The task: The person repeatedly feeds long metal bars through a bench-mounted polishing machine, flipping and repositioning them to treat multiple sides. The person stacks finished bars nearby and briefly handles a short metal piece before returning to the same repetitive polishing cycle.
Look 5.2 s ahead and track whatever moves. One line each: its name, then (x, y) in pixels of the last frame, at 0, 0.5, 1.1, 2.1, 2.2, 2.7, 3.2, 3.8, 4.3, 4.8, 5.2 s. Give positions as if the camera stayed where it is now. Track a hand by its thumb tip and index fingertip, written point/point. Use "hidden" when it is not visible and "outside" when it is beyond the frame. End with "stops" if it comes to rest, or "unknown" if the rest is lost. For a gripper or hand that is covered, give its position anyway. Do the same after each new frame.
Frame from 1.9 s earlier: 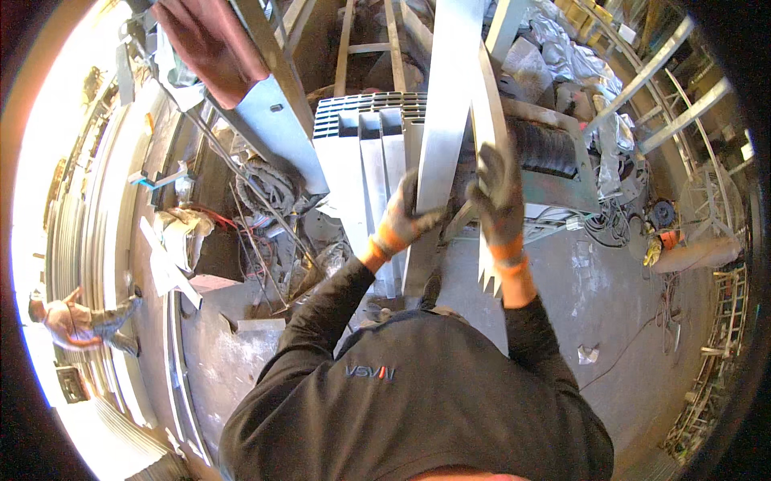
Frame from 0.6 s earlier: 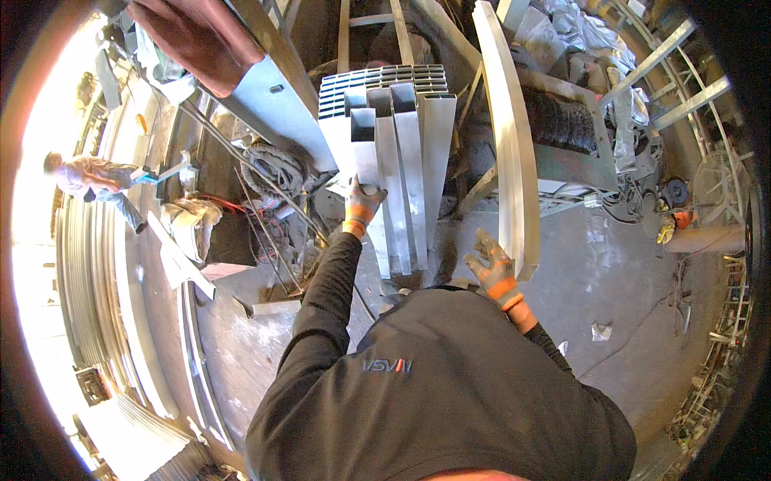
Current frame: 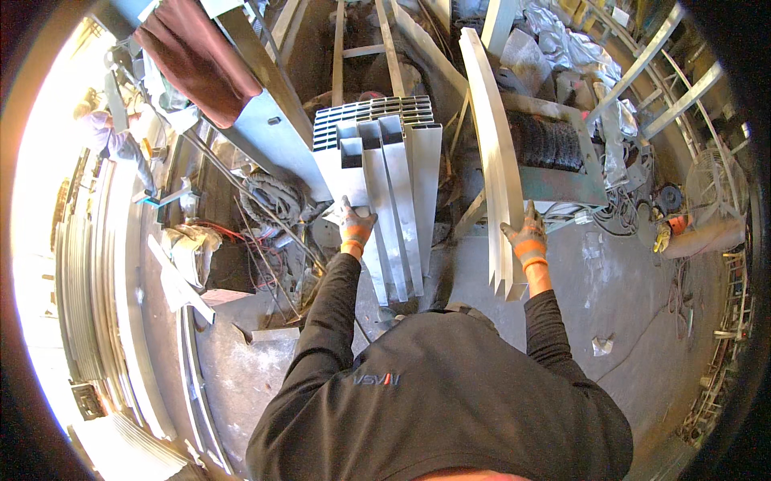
short rectangular metal tube: (361, 216) (365, 220) (361, 231) (359, 232) (359, 234) (364, 229) (359, 222) (361, 228) (363, 233) (372, 236) (359, 218)
short rectangular metal tube: (404, 204) (404, 204) (406, 230) (370, 221) (369, 222) (385, 225) (387, 217) (383, 217) (382, 224) (387, 229) (378, 215)
left hand: (377, 216)/(344, 198) (370, 157)/(360, 134) (358, 176)/(364, 139) (354, 163)/(355, 131) (353, 163)/(357, 131) (362, 165)/(375, 132) (374, 174)/(367, 137) (355, 152)/(350, 144) (354, 149)/(347, 138) (367, 149)/(364, 139) (479, 200)/(467, 189)
right hand: (502, 227)/(533, 200) (420, 174)/(424, 142) (412, 187)/(421, 177) (371, 154)/(378, 145) (373, 157)/(380, 148) (378, 171)/(381, 159) (483, 198)/(488, 179) (540, 219)/(547, 206) (515, 209)/(530, 194) (527, 214)/(526, 209) (516, 216)/(521, 207)

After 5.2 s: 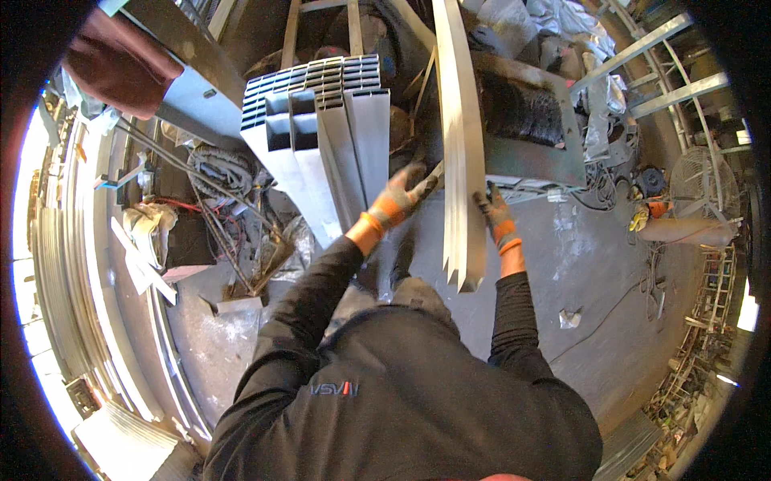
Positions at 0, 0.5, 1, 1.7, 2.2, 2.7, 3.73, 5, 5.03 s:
bundle of long metal tubes: (461, 138) (464, 121) (431, 105) (280, 275) (239, 333) (225, 372) (219, 408) (258, 467) (258, 467)
short rectangular metal tube: (301, 192) (301, 192) (301, 192) (301, 192) (301, 192) (301, 192) (311, 204) (300, 329) (293, 340)
short rectangular metal tube: (320, 190) (320, 190) (320, 190) (320, 190) (320, 190) (320, 190) (333, 198) (320, 323) (312, 334)
left hand: (430, 182)/(418, 165) (438, 145)/(457, 164) (401, 164)/(420, 170) (297, 385)/(312, 367) (302, 432)/(303, 411) (277, 431)/(279, 411) (317, 459)/(315, 443) (293, 466)/(290, 453) (291, 467)/(287, 453)
right hand: (477, 195)/(485, 184) (444, 208)/(463, 190) (411, 218)/(434, 196) (314, 384)/(323, 330) (286, 366)/(270, 346) (306, 409)/(296, 395) (303, 110)/(283, 106) (279, 317)/(277, 317) (272, 334)/(271, 334)

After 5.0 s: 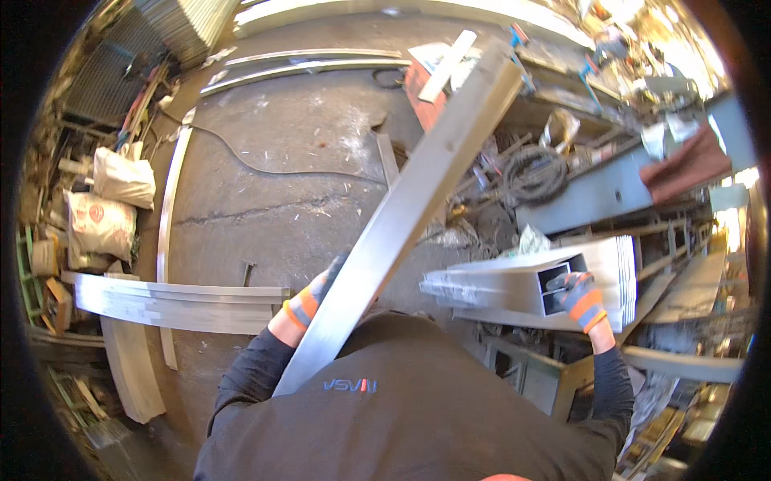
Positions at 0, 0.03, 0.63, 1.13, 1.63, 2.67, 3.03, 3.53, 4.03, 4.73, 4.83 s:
bundle of long metal tubes: (398, 222) (388, 218) (211, 126) hidden hidden hidden hidden hidden hidden hidden hidden
short rectangular metal tube: (500, 281) (497, 276) (410, 150) (340, 48) outside outside outside outside outside (595, 24) (603, 29)
short rectangular metal tube: (504, 299) (499, 294) (385, 146) (334, 39) outside outside outside outside outside (594, 22) (602, 26)
left hand: (346, 258)/(371, 258) (341, 253)/(364, 251) (197, 196)/(213, 183) unknown
right hand: (565, 289)/(561, 286) (560, 284)/(554, 281) (437, 66)/(427, 66) outside outside outside outside outside outside (604, 14)/(604, 14) (611, 19)/(610, 19)

